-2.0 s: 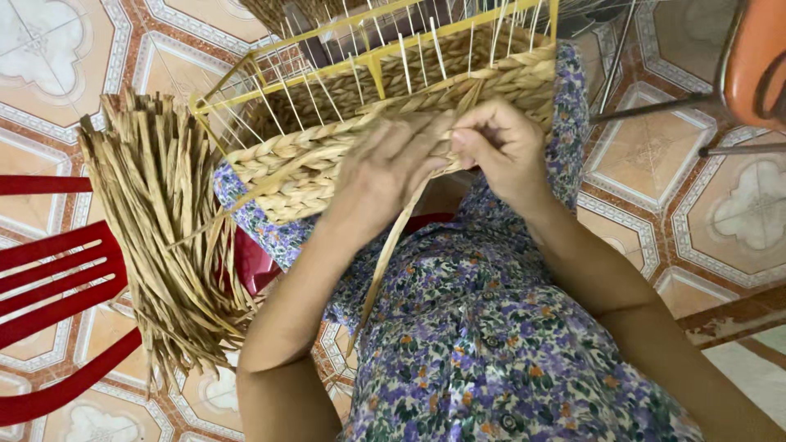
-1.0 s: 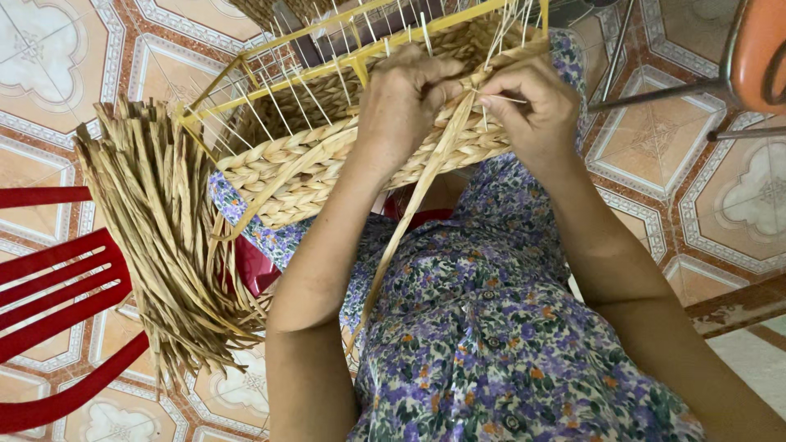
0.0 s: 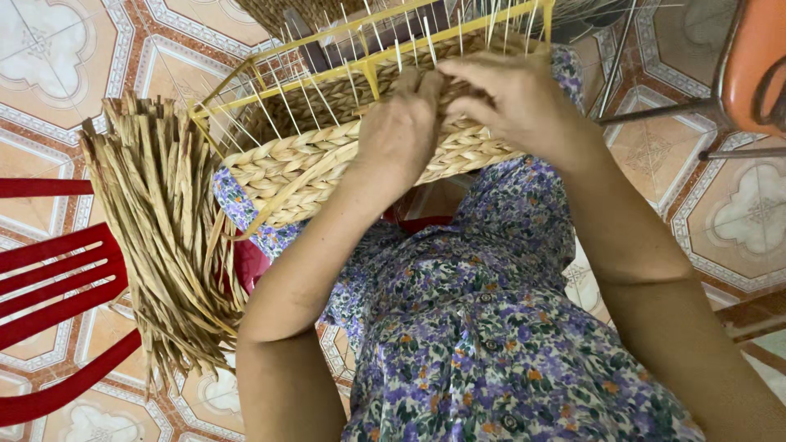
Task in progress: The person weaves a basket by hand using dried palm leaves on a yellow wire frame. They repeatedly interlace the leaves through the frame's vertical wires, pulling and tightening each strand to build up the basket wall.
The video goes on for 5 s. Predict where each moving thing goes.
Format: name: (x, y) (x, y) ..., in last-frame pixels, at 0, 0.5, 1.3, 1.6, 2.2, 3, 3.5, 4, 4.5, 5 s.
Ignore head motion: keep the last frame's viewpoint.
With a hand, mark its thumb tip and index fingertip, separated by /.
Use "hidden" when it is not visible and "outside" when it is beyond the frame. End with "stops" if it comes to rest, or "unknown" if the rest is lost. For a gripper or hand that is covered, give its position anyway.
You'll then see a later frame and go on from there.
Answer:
dried palm leaf strand: (319, 163) (224, 125) (278, 202) (281, 188) (280, 227) (390, 200) (313, 265) (322, 175) (206, 206) (263, 201)
dried palm leaf strand: (301, 182) (338, 197) (391, 218) (368, 189) (311, 116) (285, 210) (222, 232) (340, 306) (360, 203) (346, 281)
left hand: (427, 105)/(429, 85) (431, 89)/(427, 93) (426, 131)/(390, 108) (423, 115)/(407, 92) (419, 99)/(410, 95) (385, 118)/(374, 103) (370, 119)/(363, 109) (391, 92)/(397, 80) (348, 130)/(335, 122) (393, 133)/(387, 112)
right hand: (451, 95)/(449, 75) (446, 70)/(452, 67) (438, 70)/(444, 74) (453, 56)/(450, 63) (430, 87)/(438, 80) (425, 77)/(428, 80) (405, 118)/(402, 98) (424, 78)/(421, 78) (408, 92)/(403, 95) (415, 88)/(412, 83)

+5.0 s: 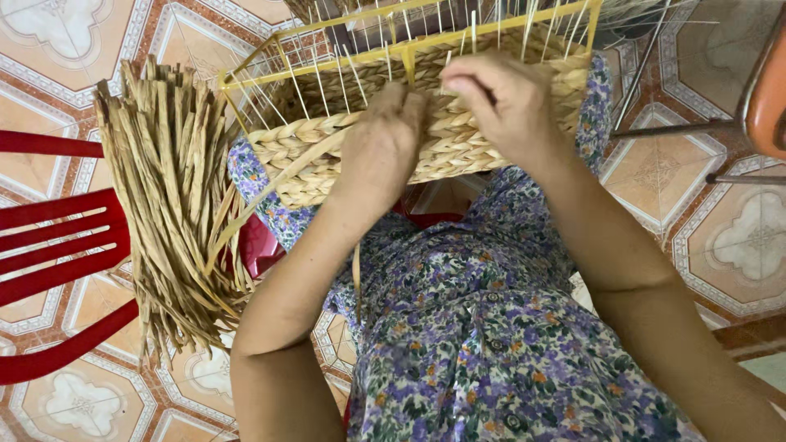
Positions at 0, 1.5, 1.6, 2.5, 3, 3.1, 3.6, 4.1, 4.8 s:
dried palm leaf strand: (282, 178) (388, 173) (388, 173) (388, 173) (388, 173) (388, 173) (388, 173) (388, 173) (343, 143)
dried palm leaf strand: (357, 268) (426, 44) (424, 45) (383, 74) (321, 122) (300, 133) (285, 186) (285, 186) (206, 198)
left hand: (421, 122)/(418, 99) (359, 92)/(348, 96) (351, 98)/(336, 98) (332, 104)/(342, 94) (228, 140)/(237, 129) (197, 161)/(203, 143) (337, 189)/(276, 172) (415, 193)/(375, 140) (349, 111)/(349, 98)
right hand: (451, 77)/(448, 71) (466, 89)/(452, 84) (504, 79)/(491, 74) (568, 68)/(580, 46) (569, 66)/(583, 43) (570, 63)/(582, 39) (575, 55)/(572, 32) (578, 53)/(587, 29) (396, 110)/(393, 84)

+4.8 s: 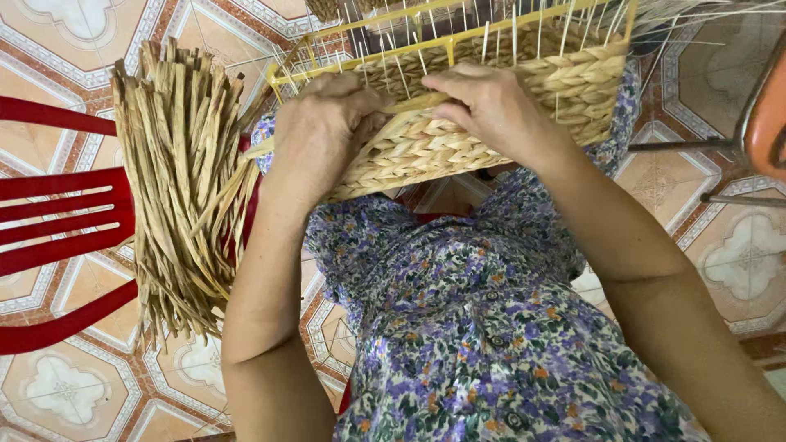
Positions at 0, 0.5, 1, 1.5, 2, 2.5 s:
dried palm leaf strand: (375, 138) (413, 32) (243, 127) (269, 132) (228, 133) (277, 270)
dried palm leaf strand: (233, 182) (329, 160) (408, 142) (415, 119) (289, 52) (275, 159)
left hand: (383, 106)/(384, 93) (423, 89)/(432, 86) (387, 113)/(384, 99) (407, 139)/(391, 127) (401, 92)/(395, 94) (395, 122)/(381, 104)
right hand: (425, 109)/(425, 82) (453, 70)/(451, 73) (434, 90)/(425, 85) (436, 74)/(432, 73) (425, 75)/(428, 78) (409, 88)/(403, 90)

